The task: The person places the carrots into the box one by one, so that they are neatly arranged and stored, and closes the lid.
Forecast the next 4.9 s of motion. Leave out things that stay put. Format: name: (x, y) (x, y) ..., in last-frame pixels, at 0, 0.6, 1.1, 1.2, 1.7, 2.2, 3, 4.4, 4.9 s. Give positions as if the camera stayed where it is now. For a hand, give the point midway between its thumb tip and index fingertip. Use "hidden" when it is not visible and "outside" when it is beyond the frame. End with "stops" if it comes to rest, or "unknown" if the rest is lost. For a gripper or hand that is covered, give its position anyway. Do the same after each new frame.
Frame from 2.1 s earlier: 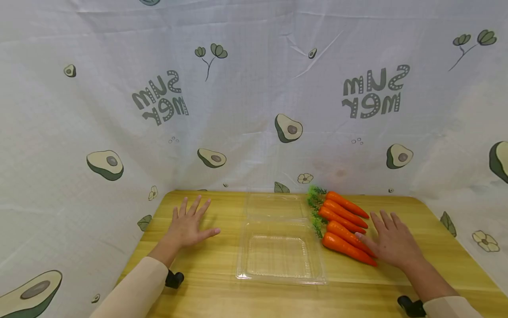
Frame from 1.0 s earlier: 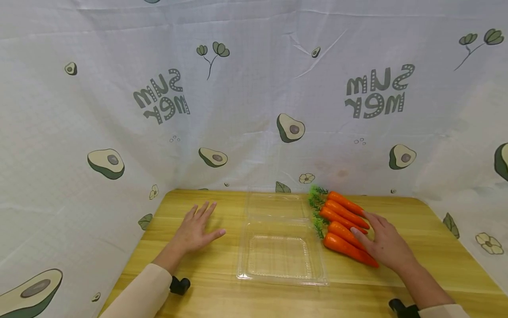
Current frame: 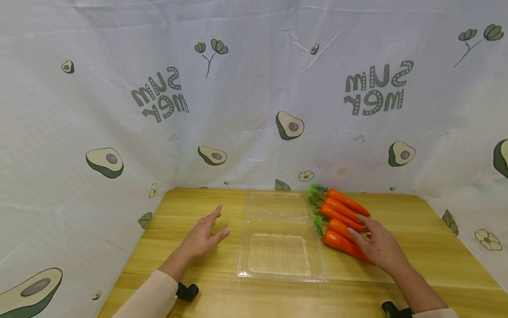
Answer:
orange carrot with green top: (346, 246) (346, 246) (346, 245) (346, 245) (344, 246) (344, 247) (350, 237) (320, 233) (311, 235)
left hand: (234, 219) (238, 218) (249, 222) (251, 222) (255, 222) stops
right hand: (361, 225) (354, 233) (350, 241) (349, 242) (347, 246) (347, 247) (356, 238) (325, 234) (317, 236)

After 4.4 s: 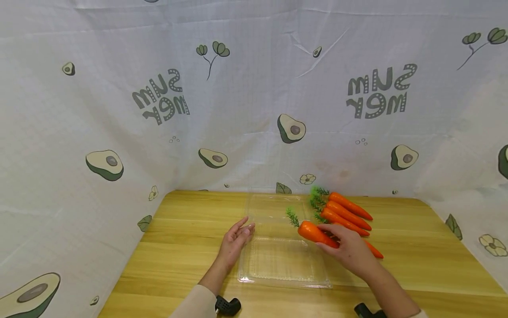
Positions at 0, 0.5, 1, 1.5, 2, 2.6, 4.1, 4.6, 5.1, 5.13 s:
orange carrot with green top: (322, 238) (313, 239) (301, 246) (289, 252) (284, 263) (283, 266) (284, 273) stops
right hand: (327, 238) (319, 241) (305, 248) (293, 254) (286, 266) (285, 271) (298, 251) (315, 243) (331, 236) (331, 236)

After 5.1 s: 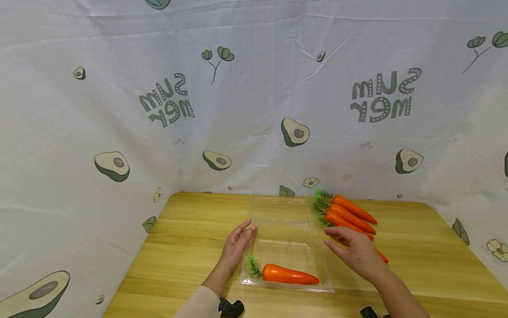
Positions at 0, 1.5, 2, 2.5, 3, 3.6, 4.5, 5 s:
orange carrot with green top: (357, 243) (353, 243) (353, 242) (354, 240) (354, 235) (348, 231) (334, 234) (320, 241)
right hand: (334, 240) (363, 243) (362, 243) (364, 240) (364, 236) (359, 233) (343, 238) (328, 244)

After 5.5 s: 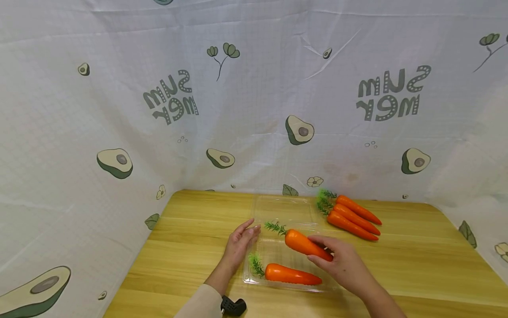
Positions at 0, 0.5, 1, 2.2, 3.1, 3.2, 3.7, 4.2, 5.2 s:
orange carrot with green top: (309, 247) (299, 253) (294, 255) (291, 260) stops
right hand: (317, 250) (308, 256) (301, 259) (298, 265) (321, 244) (324, 242) (339, 233) (351, 229) (363, 230)

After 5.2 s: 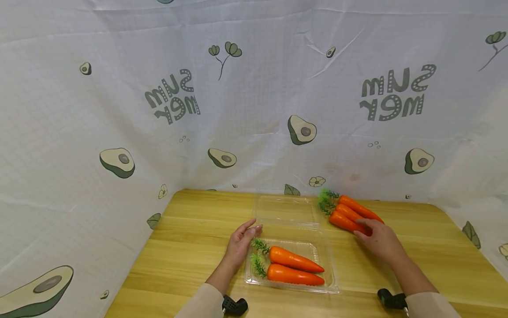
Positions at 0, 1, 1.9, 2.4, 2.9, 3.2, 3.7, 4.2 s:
orange carrot with green top: (351, 226) (350, 229) (354, 219) (346, 214) (335, 216) (328, 218) (318, 224) (310, 231)
right hand: (366, 231) (364, 234) (370, 225) (362, 223) (350, 223) (344, 227) (334, 232) (325, 237)

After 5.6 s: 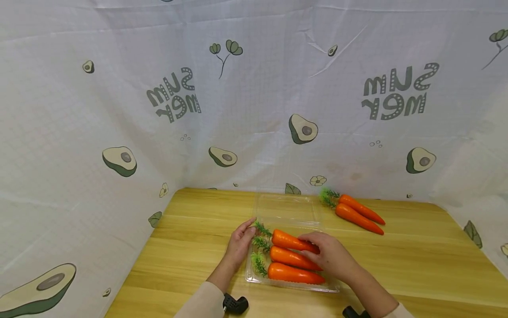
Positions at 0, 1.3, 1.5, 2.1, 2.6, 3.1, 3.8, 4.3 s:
right hand: (309, 249) (323, 236) (328, 233) (343, 226) (355, 221) (368, 220) stops

